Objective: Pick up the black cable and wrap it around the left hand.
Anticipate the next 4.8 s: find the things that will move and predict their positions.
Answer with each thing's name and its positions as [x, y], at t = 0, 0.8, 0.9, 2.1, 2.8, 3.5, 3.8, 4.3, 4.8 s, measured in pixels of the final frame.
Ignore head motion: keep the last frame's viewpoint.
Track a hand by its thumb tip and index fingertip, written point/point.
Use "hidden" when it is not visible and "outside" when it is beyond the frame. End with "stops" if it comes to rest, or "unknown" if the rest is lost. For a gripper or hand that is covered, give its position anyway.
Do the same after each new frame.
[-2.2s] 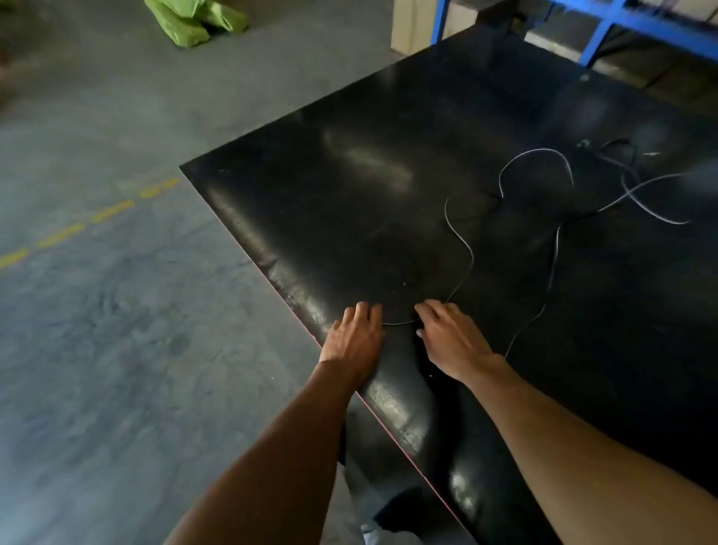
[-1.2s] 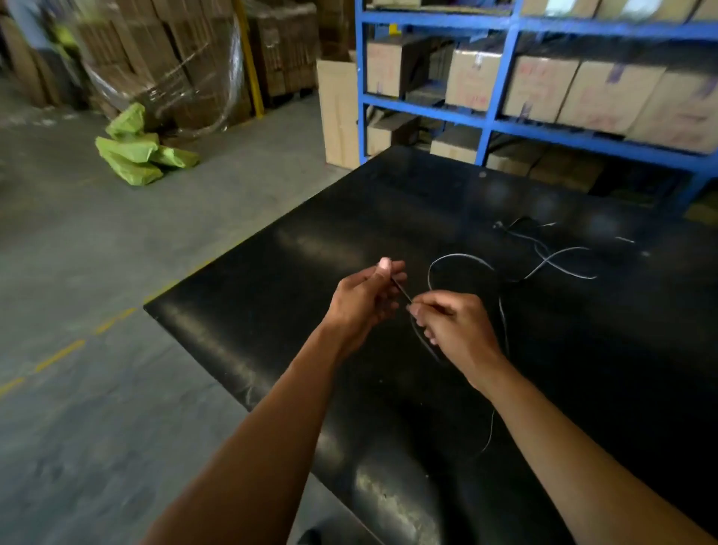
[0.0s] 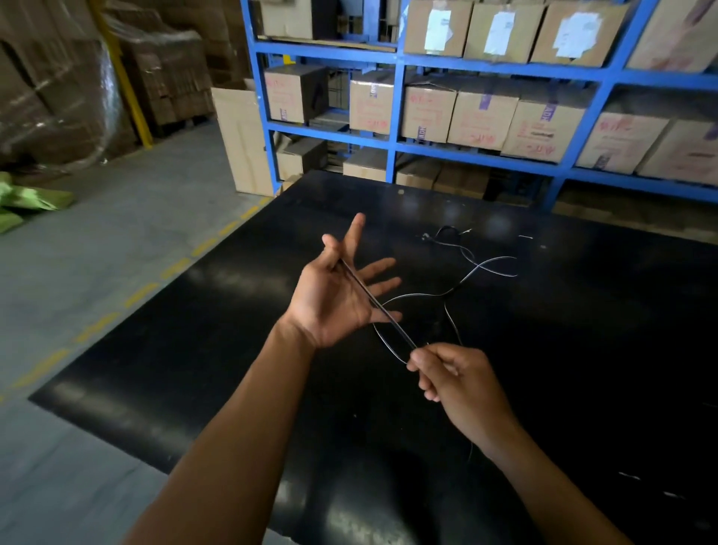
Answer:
black cable: [409, 309] [406, 336] [416, 336] [391, 321] [404, 325] [379, 294] [383, 308] [384, 320] [398, 321]
left hand: [337, 230]/[373, 218] [357, 268]/[406, 268] [367, 281]/[414, 285] [339, 206]/[379, 202] [391, 275]/[431, 288] [345, 234]/[380, 236] [352, 227]/[393, 228] [368, 256]/[415, 265] [384, 266]/[422, 280]
right hand: [415, 352]/[407, 371] [425, 311]/[430, 313] [426, 282]/[428, 280] [397, 367]/[396, 389] [442, 230]/[449, 236] [398, 318]/[399, 339] [384, 382]/[380, 398] [432, 275]/[432, 275] [438, 219]/[441, 220]

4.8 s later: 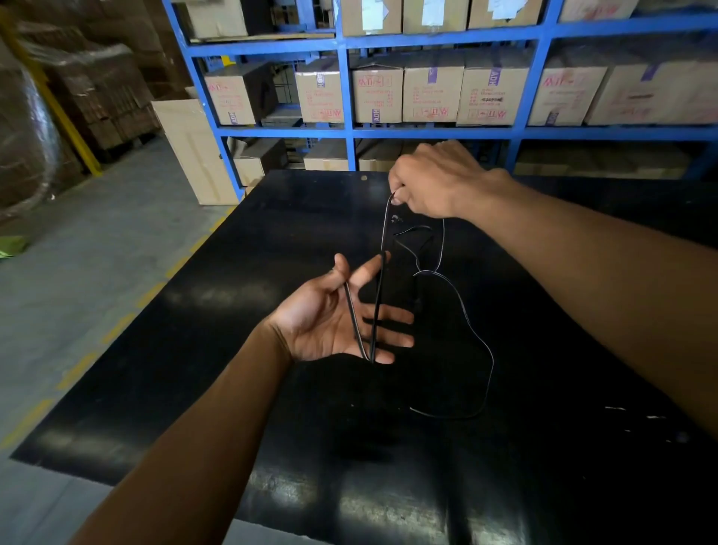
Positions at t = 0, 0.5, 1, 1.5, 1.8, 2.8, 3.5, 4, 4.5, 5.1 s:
black cable: [377, 306] [353, 274] [360, 273] [354, 269] [369, 275] [389, 273] [380, 262] [376, 280] [385, 282] [373, 273]
left hand: [349, 253]/[389, 261] [318, 228]/[361, 232] [319, 209]/[359, 209] [323, 209]/[370, 211] [338, 212]/[391, 215] [363, 217]/[405, 225] [352, 200]/[394, 213] [360, 212]/[413, 217] [372, 220]/[422, 231] [362, 218]/[398, 240]
right hand: [394, 198]/[398, 198] [368, 258]/[375, 267] [373, 336]/[370, 356] [396, 312]/[397, 316] [409, 222]/[406, 220] [404, 184]/[403, 180] [391, 346]/[395, 360] [417, 303]/[414, 300] [422, 196]/[414, 200] [394, 213]/[394, 206]

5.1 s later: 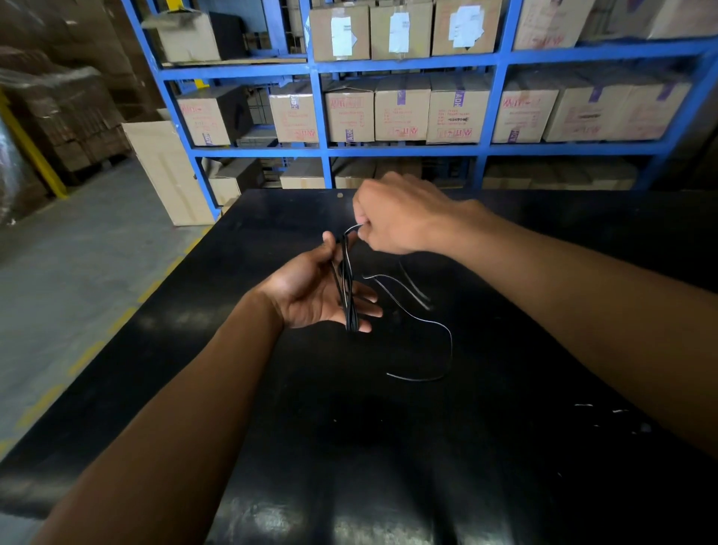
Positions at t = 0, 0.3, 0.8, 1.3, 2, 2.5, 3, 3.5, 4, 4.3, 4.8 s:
black cable: [348, 287] [341, 281] [328, 264] [310, 292] [337, 301] [312, 267] [313, 247] [319, 284] [336, 301] [332, 282] [324, 259]
left hand: [336, 235]/[371, 254] [327, 233]/[362, 246] [310, 211]/[339, 206] [305, 232]/[345, 229] [336, 246]/[372, 246] [297, 224]/[327, 229] [293, 196]/[327, 190] [320, 222]/[369, 222] [340, 249]/[369, 249] [326, 235]/[351, 236] [304, 214]/[330, 208]
right hand: [365, 229]/[364, 223] [356, 257]/[357, 270] [355, 365]/[347, 387] [359, 283]/[356, 280] [377, 200]/[369, 197] [321, 235]/[337, 243] [341, 328]/[338, 352] [358, 262]/[361, 273] [363, 194]/[368, 194] [349, 210]/[365, 221] [354, 334]/[352, 358]

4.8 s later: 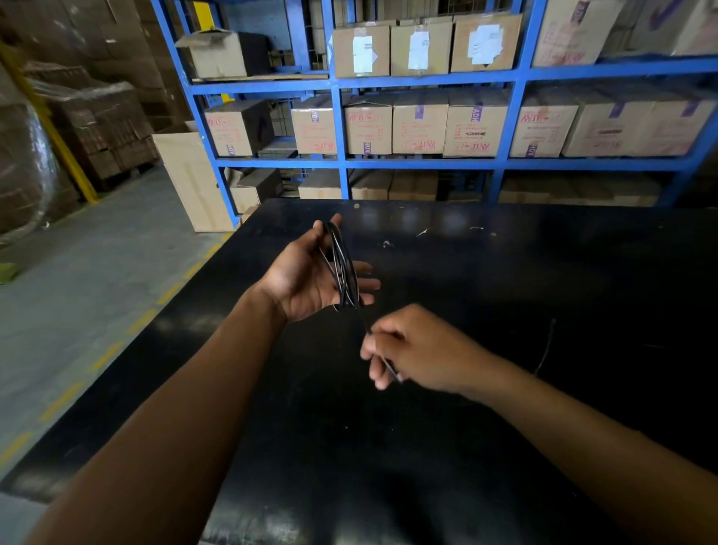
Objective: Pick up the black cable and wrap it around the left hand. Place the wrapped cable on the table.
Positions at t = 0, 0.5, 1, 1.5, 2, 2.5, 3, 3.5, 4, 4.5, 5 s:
black cable: [342, 267] [350, 289] [376, 337] [365, 304] [363, 278] [365, 292] [380, 313] [406, 331] [498, 356] [565, 384] [563, 381]
left hand: [325, 224]/[350, 219] [353, 230]/[398, 229] [385, 281]/[422, 283] [357, 260]/[386, 273] [340, 235]/[369, 226] [348, 240]/[392, 256] [367, 265]/[374, 285] [388, 293]/[397, 306] [491, 315]/[494, 324] [581, 346]/[578, 356] [567, 353]/[571, 352]
right hand: [370, 340]/[367, 364] [404, 353]/[406, 366] [416, 217]/[414, 219] [379, 256]/[386, 253] [385, 346]/[372, 347] [404, 346]/[395, 342] [412, 318]/[405, 314] [432, 339]/[430, 339] [517, 377]/[517, 378] [597, 366]/[597, 332] [594, 354]/[596, 348]

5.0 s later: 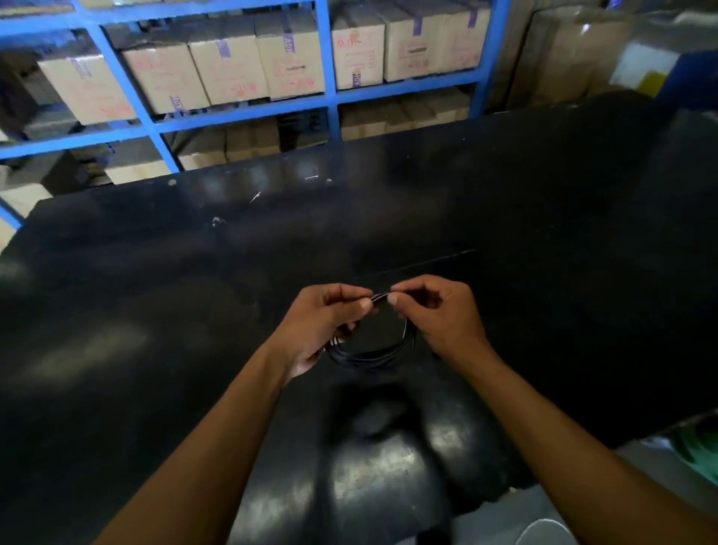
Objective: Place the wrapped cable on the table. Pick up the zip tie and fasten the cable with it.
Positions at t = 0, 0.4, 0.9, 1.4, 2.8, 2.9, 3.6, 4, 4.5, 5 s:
black cable: [370, 333] [384, 352] [400, 339] [390, 357] [337, 320] [335, 320] [347, 319] [345, 317] [346, 318] [351, 316]
black cable tie strap: hidden hidden [438, 343] [433, 344] [345, 306] [341, 304] [368, 297] [363, 295] [350, 288] [360, 294]
left hand: [367, 305]/[373, 301] [381, 315]/[386, 311] [395, 309]/[401, 306] [382, 327]/[388, 324] [321, 290]/[326, 287] [320, 292]/[324, 288] [335, 287]/[342, 289] [336, 283]/[344, 285] [343, 289]/[345, 287] [351, 297]/[356, 293]
right hand: [390, 297]/[390, 290] [404, 321]/[407, 316] [469, 315]/[464, 309] [436, 342]/[430, 341] [354, 318]/[351, 302] [351, 318]/[348, 305] [365, 307]/[357, 296] [368, 304]/[357, 296] [369, 287]/[362, 281] [368, 287]/[362, 292]

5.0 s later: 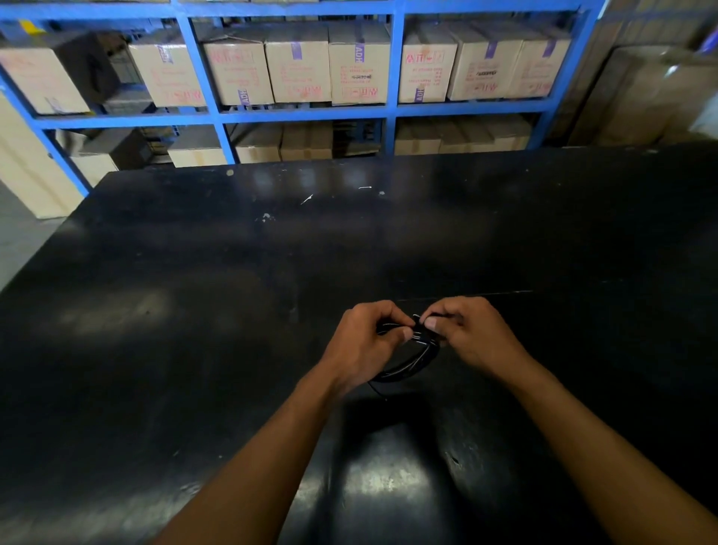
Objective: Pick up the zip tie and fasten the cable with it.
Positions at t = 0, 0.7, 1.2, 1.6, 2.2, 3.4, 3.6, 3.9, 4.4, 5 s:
black cable: [404, 349] [400, 358] [409, 365] [412, 365] [393, 342] [438, 375] [454, 377] [474, 387] [501, 390] [485, 373]
black cable tie strap: [421, 330] [422, 326] [431, 336] [431, 337] [430, 358] [440, 424] [449, 423] [458, 431] [489, 427] [481, 406]
left hand: [408, 330]/[414, 327] [406, 321]/[413, 323] [416, 327]/[406, 318] [416, 324]/[400, 313] [379, 291]/[381, 316] [429, 327]/[442, 334] [432, 334]/[445, 341] [459, 341]/[472, 349] [481, 357]/[494, 356] [463, 338]/[473, 351]
right hand: [426, 322]/[419, 325] [430, 326]/[422, 320] [431, 332]/[424, 333] [429, 332]/[429, 339] [429, 339]/[423, 333] [460, 341]/[457, 330] [480, 346]/[477, 334] [506, 356]/[503, 352] [533, 358]/[530, 354] [531, 406]/[521, 375]

